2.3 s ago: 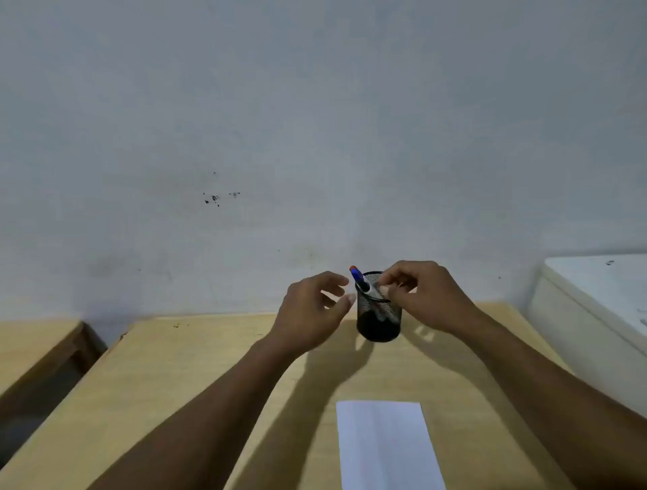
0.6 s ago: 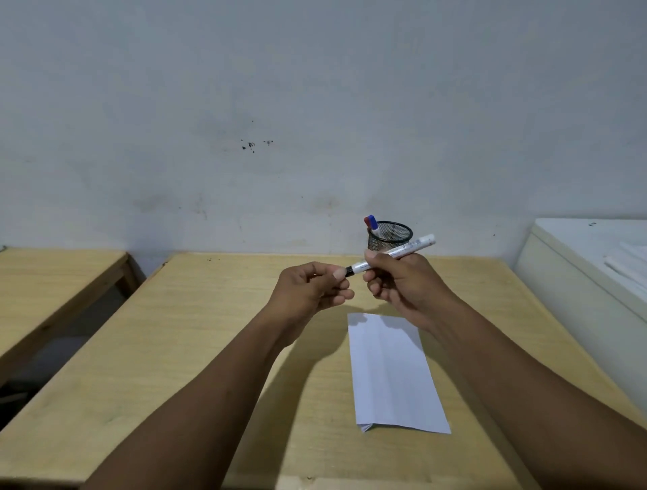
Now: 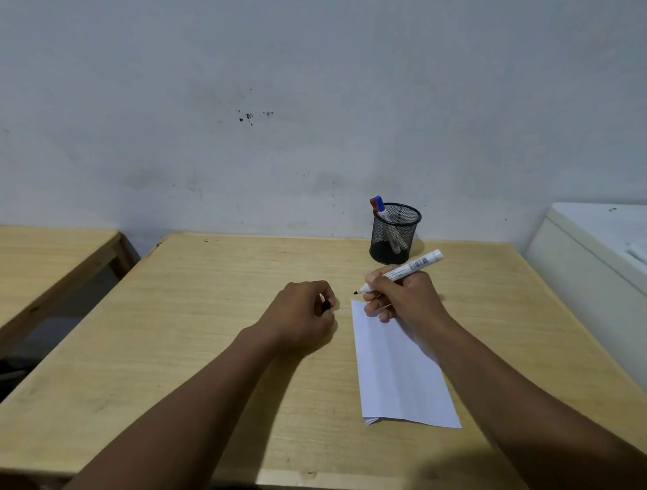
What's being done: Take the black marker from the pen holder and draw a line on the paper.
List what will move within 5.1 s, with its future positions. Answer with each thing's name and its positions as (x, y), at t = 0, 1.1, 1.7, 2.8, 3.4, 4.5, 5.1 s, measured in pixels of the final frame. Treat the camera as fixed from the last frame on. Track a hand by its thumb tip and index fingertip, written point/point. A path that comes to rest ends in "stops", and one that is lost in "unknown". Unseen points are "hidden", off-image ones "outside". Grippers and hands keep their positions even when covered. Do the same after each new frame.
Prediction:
black marker: (399, 272) (397, 274) (389, 271) (396, 254) (409, 244) (405, 274) (391, 280)
black marker cap: (326, 305) (326, 309) (327, 312) hidden hidden (334, 294) (334, 294)
folded white paper: (400, 364) (394, 364) (373, 361) (355, 338) (355, 324) (397, 356) (397, 356)
left hand: (328, 313)/(334, 311) (364, 335)/(341, 292) (350, 320)/(331, 316) (348, 294)/(334, 308) (354, 278)/(332, 297) (374, 358)/(360, 323) (376, 360)/(360, 319)
right hand: (369, 280)/(368, 283) (366, 275)/(365, 279) (359, 273)/(357, 277) (365, 255)/(364, 260) (376, 237)/(372, 242) (377, 279)/(376, 286) (363, 288)/(365, 291)

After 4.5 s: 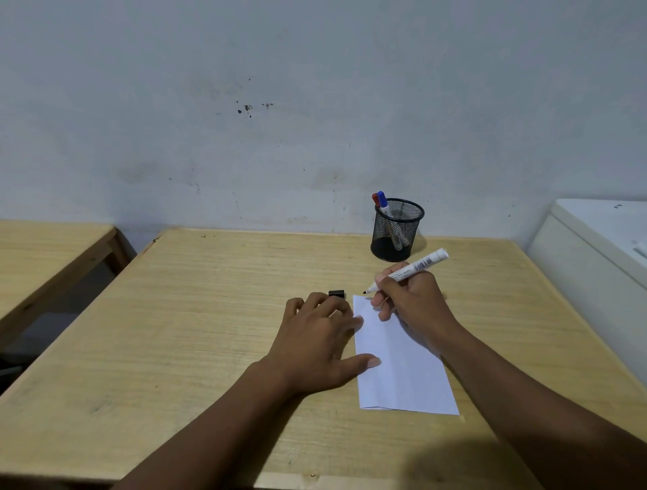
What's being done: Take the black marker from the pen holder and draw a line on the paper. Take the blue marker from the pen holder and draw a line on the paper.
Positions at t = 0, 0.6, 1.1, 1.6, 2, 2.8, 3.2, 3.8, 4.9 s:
black marker: (407, 271) (392, 277) (420, 266) (413, 248) (400, 233) (397, 191) (398, 209) (395, 216) (395, 216)
black marker cap: (337, 294) (337, 294) (337, 294) (336, 290) (342, 255) hidden hidden (383, 201) (383, 201)
blue marker: (391, 219) (391, 219) (391, 219) (391, 219) (391, 219) hidden hidden hidden (407, 205)
blue marker cap: (382, 199) (382, 199) (382, 199) (382, 199) (382, 199) hidden hidden hidden (311, 222)
left hand: (377, 357)/(361, 321) (378, 359)/(361, 316) (376, 349)/(360, 316) (333, 290)/(339, 292) (343, 260)/(344, 257) (361, 190)/(362, 197) (389, 188)/(387, 192) (380, 191)/(380, 190) (305, 214)/(308, 233)
right hand: (379, 276)/(378, 283) (364, 285)/(367, 288) (390, 267)/(386, 275) (387, 253)/(380, 259) (378, 232)/(372, 244) (391, 187)/(395, 216) (419, 194)/(420, 208) (414, 202)/(415, 212) (385, 202)/(380, 204)

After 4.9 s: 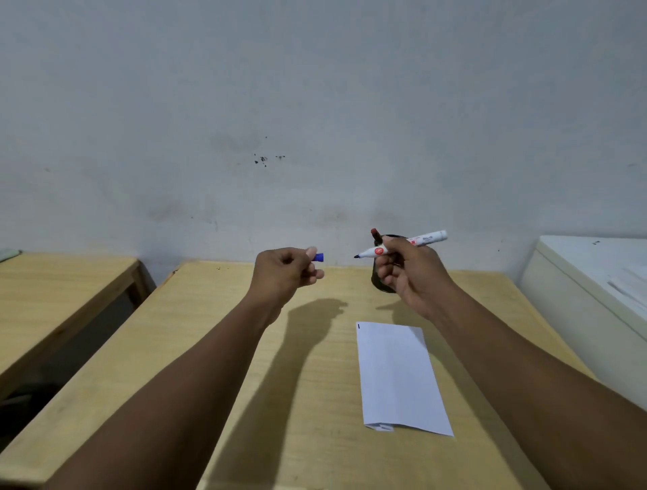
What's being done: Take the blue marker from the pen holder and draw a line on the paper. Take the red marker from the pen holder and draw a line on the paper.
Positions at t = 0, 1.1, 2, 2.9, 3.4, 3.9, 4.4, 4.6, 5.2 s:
blue marker: (401, 243) (396, 309) (414, 256) (392, 236) (389, 249) stops
blue marker cap: (317, 258) (337, 331) (354, 263) (370, 226) (378, 235) stops
red marker: (380, 242) (380, 242) (380, 242) (380, 242) (380, 242) (386, 225) (360, 249) (365, 267) (409, 288)
red marker cap: (374, 232) (374, 232) (374, 232) (374, 232) (374, 232) (366, 211) (320, 247) (324, 274) hidden
left hand: (312, 251)/(314, 267) (372, 353)/(346, 317) (352, 260)/(352, 269) (368, 218)/(367, 224) (364, 224)/(376, 222) (362, 206)/(364, 206) (313, 242)/(319, 252) (316, 269)/(320, 285) (340, 325)/(331, 329)
right hand: (382, 241)/(377, 243) (368, 314)/(374, 319) (391, 256)/(385, 261) (408, 234)/(411, 248) (415, 237)/(414, 246) (408, 229)/(405, 237) (352, 233)/(343, 260) (348, 254)/(348, 269) (388, 297)/(385, 297)

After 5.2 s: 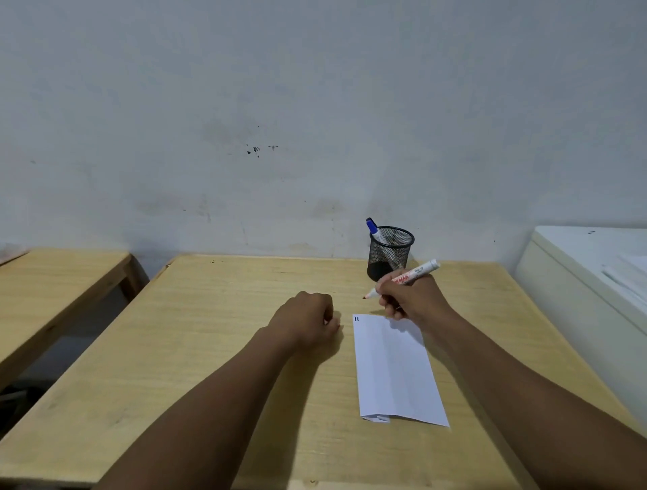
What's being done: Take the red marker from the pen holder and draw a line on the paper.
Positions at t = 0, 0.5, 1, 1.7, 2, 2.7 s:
red marker: (403, 279) (398, 298) (393, 301) (419, 272) (405, 245) (397, 235)
red marker cap: hidden hidden hidden (330, 307) (345, 262) (355, 248)
left hand: (335, 317)/(326, 321) (367, 342)/(337, 320) (368, 346)/(337, 321) (337, 313)/(332, 313) (347, 265)/(345, 265) (358, 246)/(353, 253)
right hand: (383, 289)/(379, 288) (379, 305)/(377, 309) (375, 308)/(374, 313) (393, 274)/(389, 280) (381, 245)/(380, 253) (370, 232)/(371, 247)

